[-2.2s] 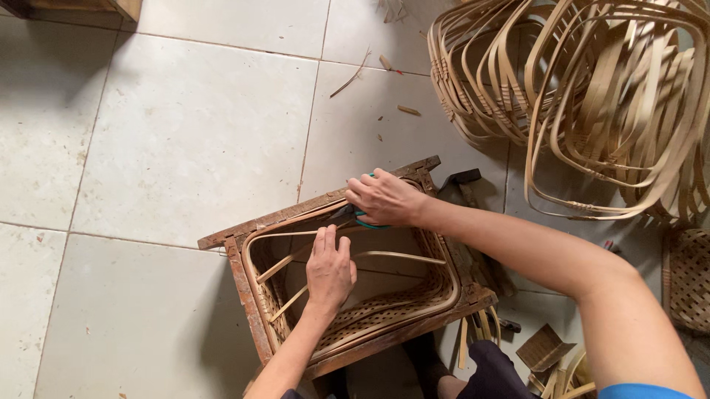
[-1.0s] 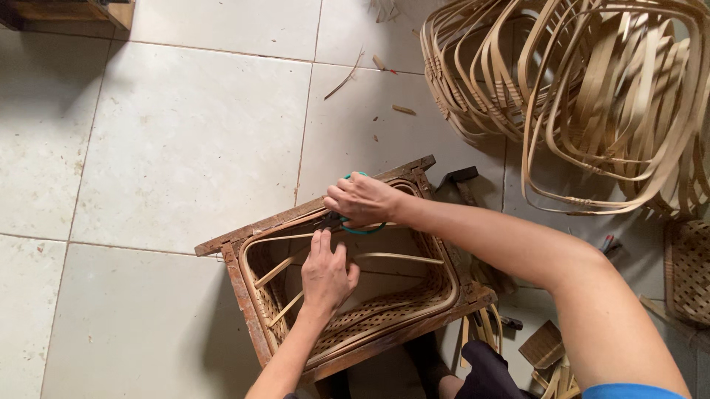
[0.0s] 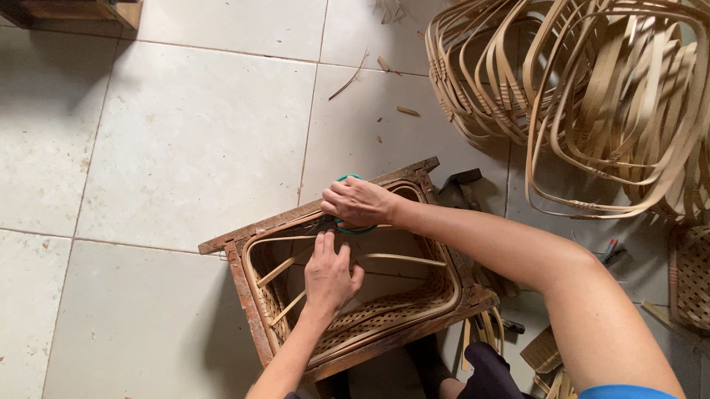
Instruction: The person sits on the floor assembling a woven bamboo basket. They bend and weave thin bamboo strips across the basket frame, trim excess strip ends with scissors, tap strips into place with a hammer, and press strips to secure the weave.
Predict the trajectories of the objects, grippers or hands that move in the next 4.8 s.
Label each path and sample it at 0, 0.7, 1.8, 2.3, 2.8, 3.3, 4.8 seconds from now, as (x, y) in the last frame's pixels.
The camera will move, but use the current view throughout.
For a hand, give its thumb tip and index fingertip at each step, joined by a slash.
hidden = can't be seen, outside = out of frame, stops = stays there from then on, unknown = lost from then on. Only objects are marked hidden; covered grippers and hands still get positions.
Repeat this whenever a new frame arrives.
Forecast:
teal-handled scissors: (336, 219) (340, 223) (547, 229) (538, 225) stops
wooden-handled knife: (484, 269) (484, 269) (484, 269) (494, 255) (508, 253) (506, 231) (454, 213)
left hand: (355, 266)/(343, 248) (356, 267)/(341, 245) (324, 224)/(321, 219) (323, 224)/(318, 220) (324, 222)/(328, 212) (323, 220)/(335, 210) (326, 212)/(325, 214)
right hand: (337, 226)/(335, 201) (337, 208)/(347, 200) (495, 235)/(506, 221) (469, 238)/(480, 224) (485, 235)/(486, 213) (445, 208)/(437, 189) (422, 201)/(426, 201)

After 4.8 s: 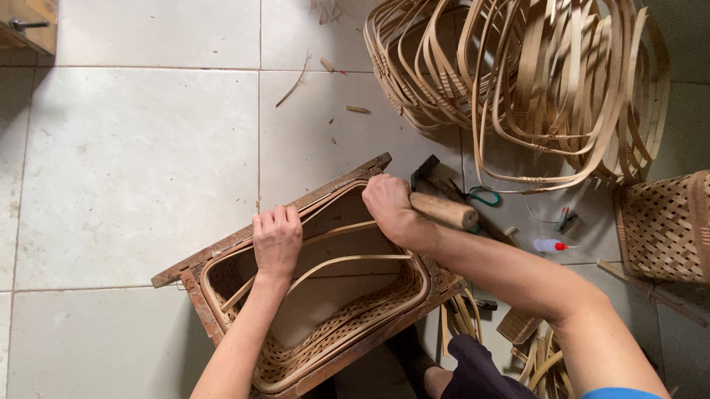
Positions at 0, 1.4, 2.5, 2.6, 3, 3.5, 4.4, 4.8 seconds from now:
wooden-handled knife: (408, 201) (448, 192) (431, 157) (428, 157) (422, 159) (408, 138) (444, 185) (446, 179)
right hand: (382, 193)/(385, 193) (388, 192)/(392, 182) (382, 171)/(378, 169) (378, 172)/(374, 171) (369, 175)/(373, 177) (353, 183)/(367, 176) (388, 182)/(394, 178) (384, 188)/(394, 182)

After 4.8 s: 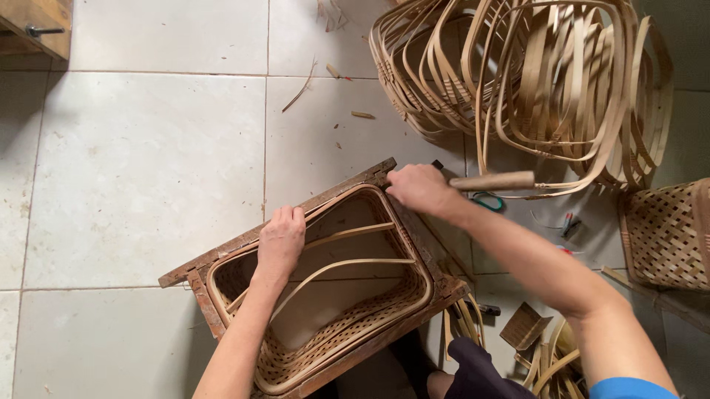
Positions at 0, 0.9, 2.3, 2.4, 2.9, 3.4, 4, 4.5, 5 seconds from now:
wooden-handled knife: (449, 184) (456, 234) (466, 240) stops
left hand: (292, 224)/(294, 222) (296, 231)/(298, 224) (302, 241)/(296, 234) (301, 239)/(295, 234) (311, 247)/(303, 231) (365, 341)/(362, 321) (348, 309)/(348, 296) (378, 355)/(372, 324) (381, 359)/(375, 324)
right hand: (388, 192)/(398, 187) (436, 209)/(442, 208) (377, 194)/(373, 184) (378, 194)/(374, 185) (403, 193)/(402, 181) (437, 227)/(435, 221) (450, 222)/(448, 215) (446, 229)/(443, 218) (426, 223)/(428, 209)

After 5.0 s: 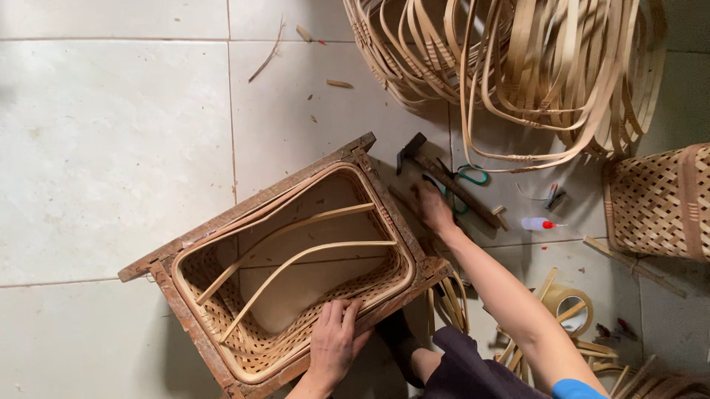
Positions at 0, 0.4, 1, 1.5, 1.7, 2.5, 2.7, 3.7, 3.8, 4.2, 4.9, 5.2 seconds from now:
thin bamboo strip: hidden hidden (455, 273) (381, 247) (360, 238) (362, 237) (360, 233) stops
thin bamboo strip: hidden hidden hidden hidden hidden hidden hidden hidden hidden (454, 284) (378, 267) (346, 259)
left hand: (365, 334)/(357, 300) (369, 319)/(360, 299) (366, 304)/(363, 291) (368, 327)/(360, 306) (368, 330)/(361, 307) (293, 195)/(288, 190) (291, 201)/(286, 194) (344, 344)/(331, 316) (344, 346)/(333, 317) (346, 343)/(335, 315) (339, 324)/(333, 319) (346, 338)/(333, 317)
right hand: (409, 196)/(411, 181) (434, 243)/(441, 242) (438, 201)/(441, 201) (359, 175)/(348, 183) (338, 171)/(333, 185) (320, 187)/(330, 192) (319, 191)/(328, 195) (429, 248)/(435, 240) (431, 237)/(434, 234) (406, 188)/(404, 193) (293, 230)/(299, 234) (309, 189)/(305, 205)

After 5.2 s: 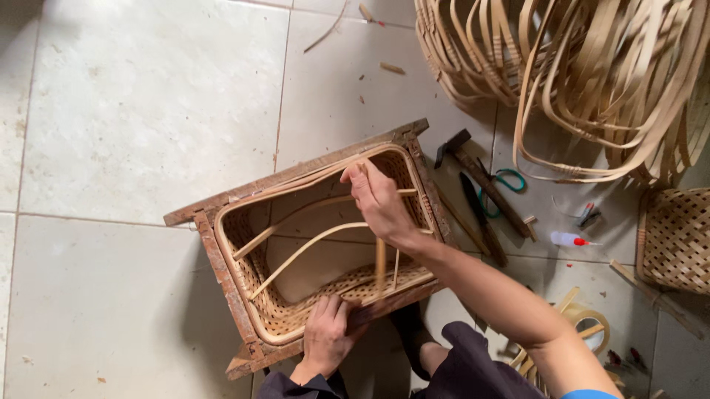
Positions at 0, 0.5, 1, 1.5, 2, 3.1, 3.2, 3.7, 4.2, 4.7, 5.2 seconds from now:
thin bamboo strip: (380, 246) (368, 237) (369, 239) (372, 233) (368, 231) stops
thin bamboo strip: hidden hidden hidden hidden hidden (482, 295) (489, 289) (511, 245) (339, 252) (348, 248) (343, 247)
left hand: (363, 325)/(353, 303) (363, 327)/(353, 306) (362, 330)/(352, 306) (317, 182)/(310, 174) (313, 180)/(305, 176) (281, 197)/(282, 188) (282, 196)/(282, 188) (286, 193)/(284, 188) (292, 190)/(291, 181) stops
right hand: (356, 170)/(347, 187) (354, 166)/(347, 181) (349, 174)/(344, 184) (341, 181)/(347, 175) (331, 184)/(337, 184) (460, 244)/(462, 231) (470, 235)/(475, 225) (481, 174)/(473, 169) (311, 179)/(310, 185) (314, 193)/(320, 192) (313, 200)/(314, 195)

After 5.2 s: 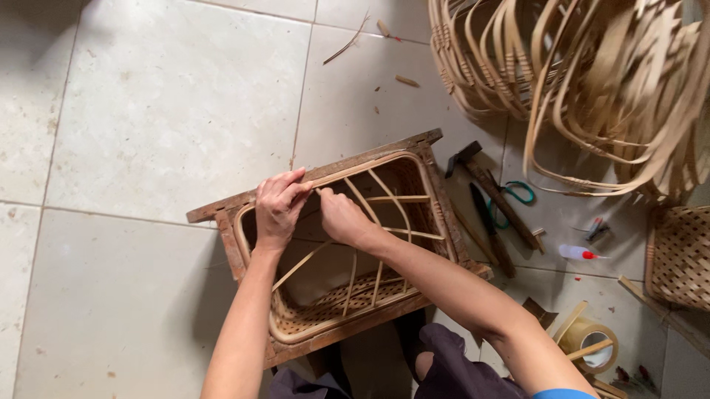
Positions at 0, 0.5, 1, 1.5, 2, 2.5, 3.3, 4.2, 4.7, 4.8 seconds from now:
wooden-handled hammer: (499, 197) (499, 197) (499, 197) (499, 197) (499, 197) (499, 197) (488, 186) (323, 193) (361, 189) (364, 184)
thin bamboo strip: hidden hidden (493, 232) (351, 262) (318, 265) (323, 259) (317, 247) stops
left hand: (309, 191)/(308, 182) (223, 234)/(229, 221) (244, 226)/(253, 213) (263, 211)/(265, 203) (273, 206)/(275, 200) (270, 205)/(274, 198) (247, 235)/(242, 209) (278, 301)/(240, 272) (259, 202)/(276, 183) (256, 204)/(275, 185)
right hand: (326, 205)/(327, 200) (468, 244)/(473, 240) (481, 232)/(491, 219) (315, 180)/(304, 192) (288, 198)/(288, 207) (287, 212)/(290, 211) (487, 197)/(497, 184) (352, 213)/(345, 187) (389, 211)/(383, 184) (395, 212)/(390, 186)

